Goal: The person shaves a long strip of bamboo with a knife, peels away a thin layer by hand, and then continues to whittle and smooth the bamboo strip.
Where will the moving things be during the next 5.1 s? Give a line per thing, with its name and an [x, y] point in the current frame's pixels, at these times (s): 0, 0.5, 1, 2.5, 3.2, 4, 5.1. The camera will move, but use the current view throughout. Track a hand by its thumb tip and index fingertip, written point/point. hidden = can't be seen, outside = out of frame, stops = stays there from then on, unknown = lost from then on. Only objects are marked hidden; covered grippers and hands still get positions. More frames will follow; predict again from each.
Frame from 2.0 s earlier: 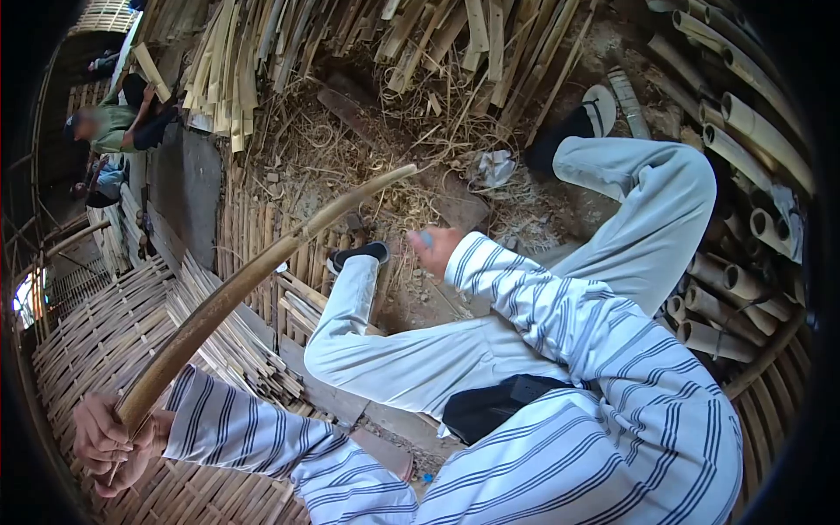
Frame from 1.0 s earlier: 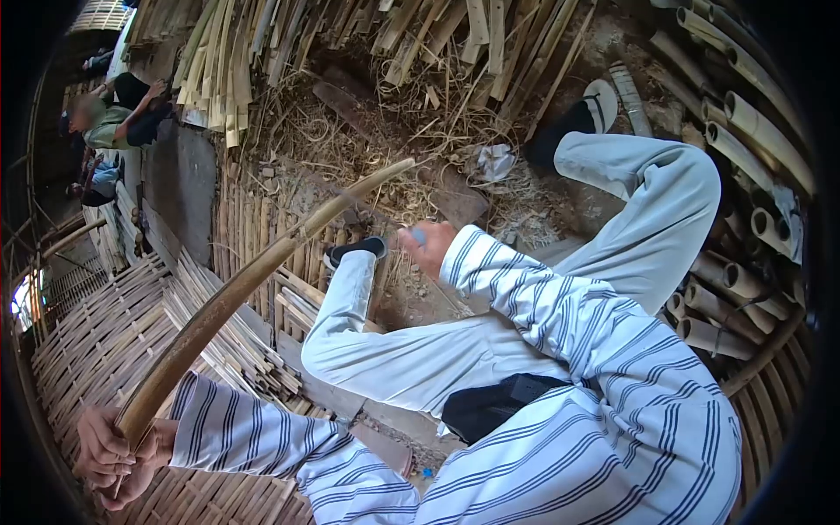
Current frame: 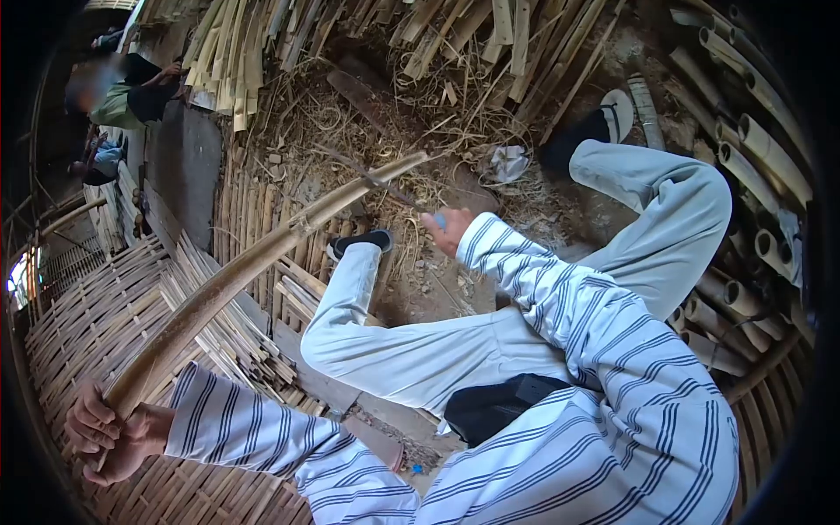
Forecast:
long knife with blue-grey handle: [391, 192] [370, 211] [360, 214] [397, 186] [442, 179] [381, 200] [435, 190]
left hand: [89, 467]/[101, 451] [85, 416]/[85, 412] [93, 406]/[84, 406] [56, 419]/[74, 422] [61, 433]/[80, 421] [69, 450]/[88, 452] [72, 447]/[89, 449]
right hand: [430, 216]/[445, 224] [418, 235]/[436, 236] [411, 245]/[430, 243] [427, 216]/[443, 227] [458, 202]/[474, 212] [422, 229]/[442, 234] [458, 208]/[473, 212]

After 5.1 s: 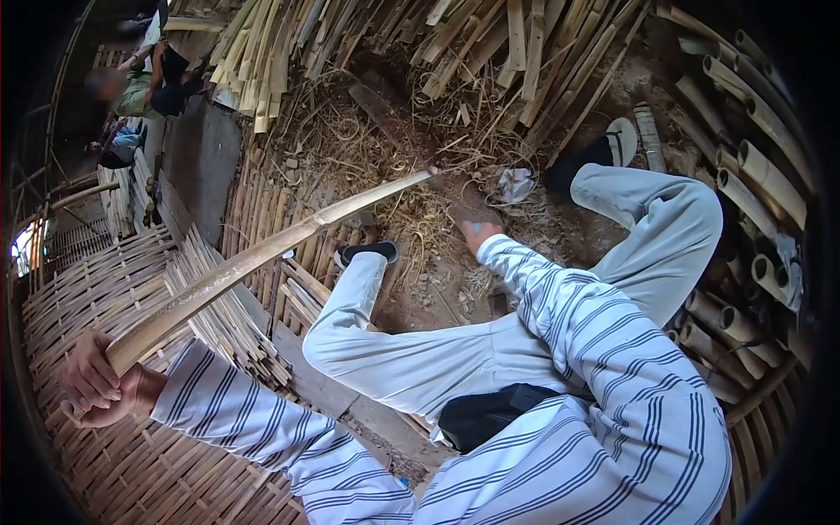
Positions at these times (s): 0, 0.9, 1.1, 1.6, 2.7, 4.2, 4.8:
long bamboo strip: [264, 252] [227, 263] [216, 271] [209, 274] [225, 275] [227, 263] [261, 253]
long knife with blue-grey handle: [444, 205] [462, 201] [464, 205] [472, 192] [463, 203] [471, 193] [481, 207]
right hand: [464, 224]/[478, 229] [478, 227]/[492, 221] [482, 237]/[499, 231] [477, 223]/[488, 211] [484, 228]/[503, 224] [485, 213]/[504, 212] [493, 231]/[506, 219]

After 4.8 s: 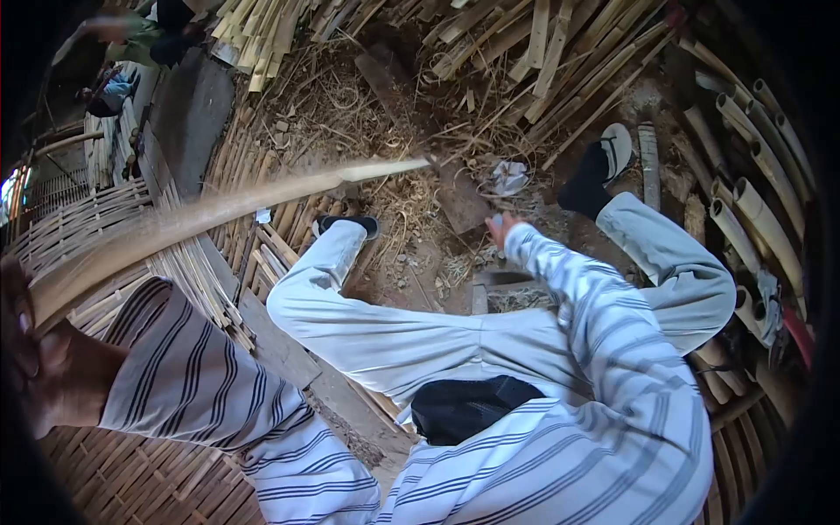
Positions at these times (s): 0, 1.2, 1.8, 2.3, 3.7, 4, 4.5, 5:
long bamboo strip: [256, 198] [247, 232] [246, 233] [256, 231] [253, 208] [259, 218] [248, 187] [247, 172]
long knife with blue-grey handle: [475, 194] [458, 176] [464, 193] [476, 180] [484, 155] [483, 174] [453, 153] [449, 152]
right hand: [484, 219]/[498, 209] [474, 198]/[472, 222] [484, 220]/[503, 212] [478, 202]/[487, 197] [493, 183]/[508, 185] [490, 196]/[504, 201] [477, 187]/[487, 190] [469, 185]/[482, 193]

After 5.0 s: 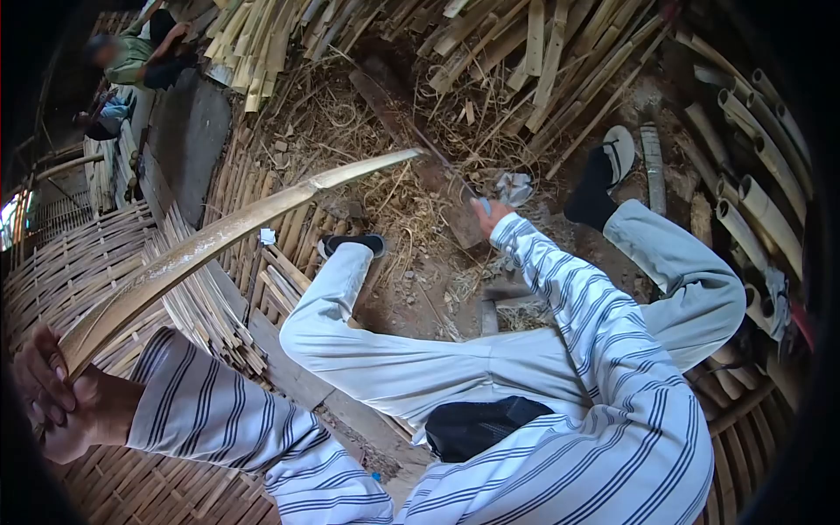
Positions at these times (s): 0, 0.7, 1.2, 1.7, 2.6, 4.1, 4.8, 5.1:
long bamboo strip: [245, 219] [243, 230] [233, 233] [239, 235] [239, 246] [231, 242] [249, 227] [250, 228]
long knife with blue-grey handle: [451, 169] [449, 179] [451, 178] [461, 160] [459, 145] [446, 148] [430, 176] [401, 180]
right hand: [473, 203]/[486, 209] [472, 210]/[485, 208] [472, 204]/[494, 199] [488, 184]/[498, 183] [487, 169]/[501, 174] [465, 189]/[477, 195] [462, 209]/[461, 196] [441, 220]/[449, 209]

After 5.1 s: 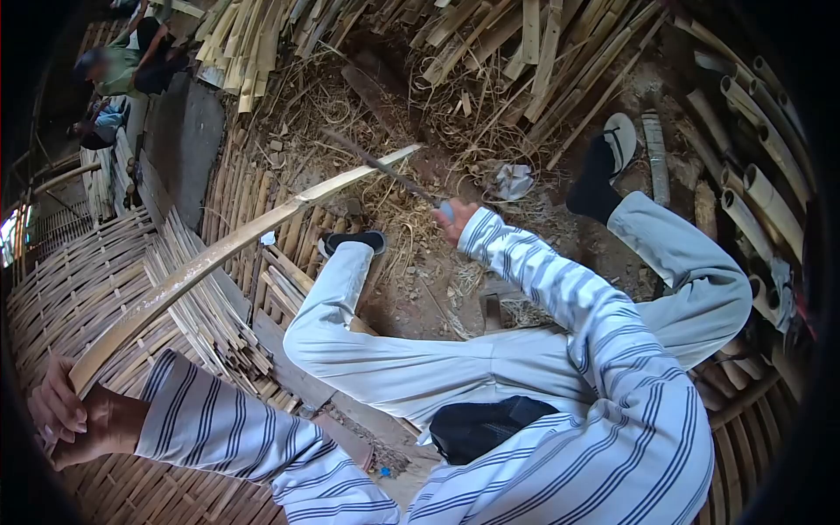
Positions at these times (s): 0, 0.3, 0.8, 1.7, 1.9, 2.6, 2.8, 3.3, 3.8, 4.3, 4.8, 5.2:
long bamboo strip: [241, 238] [238, 217] [239, 219] [238, 217] [236, 225] [241, 225] [242, 225] [231, 276] [195, 339] [188, 366] [208, 482] [206, 480]
long knife with blue-grey handle: [398, 177] [415, 169] [448, 177] [450, 169] [468, 177] [448, 170] [449, 170] [464, 163] [519, 180] [458, 163] [383, 300] [389, 258]
right hand: [441, 217]/[448, 205] [451, 210]/[460, 201] [466, 208]/[483, 205] [470, 197]/[489, 194] [480, 203]/[501, 197] [466, 189]/[484, 196] [466, 197]/[483, 200] [481, 187]/[501, 199] [521, 229]/[529, 245] [497, 237]/[509, 223] [469, 365]/[486, 354] [462, 323]/[479, 316]

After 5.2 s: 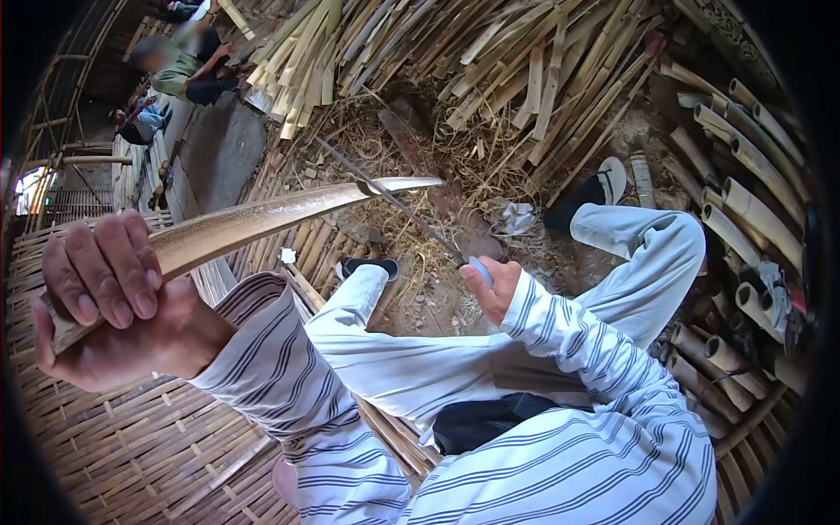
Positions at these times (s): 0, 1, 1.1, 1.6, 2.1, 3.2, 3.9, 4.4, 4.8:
long bamboo strip: [286, 211] [300, 212] [301, 210] [302, 220] [309, 200] [300, 194] [288, 218] [363, 262] [517, 140]
long knife with blue-grey handle: [413, 219] [404, 212] [380, 218] [453, 208] [398, 194] [460, 198] [461, 152] [538, 118] [657, 70]
left hand: [37, 313]/[82, 323] [54, 322]/[88, 326] [55, 315]/[90, 323] [60, 351]/[100, 346] [59, 316]/[89, 324] [54, 276]/[77, 286] [101, 430]/[120, 432] [230, 410]/[247, 408] [300, 269]/[278, 254]
right hand: [466, 269]/[479, 280] [437, 276]/[453, 278] [432, 283]/[447, 280] [461, 245]/[472, 255] [434, 232]/[442, 247] [464, 216]/[473, 224] [449, 201]/[459, 215] [488, 141]/[492, 146] [573, 106]/[589, 107]

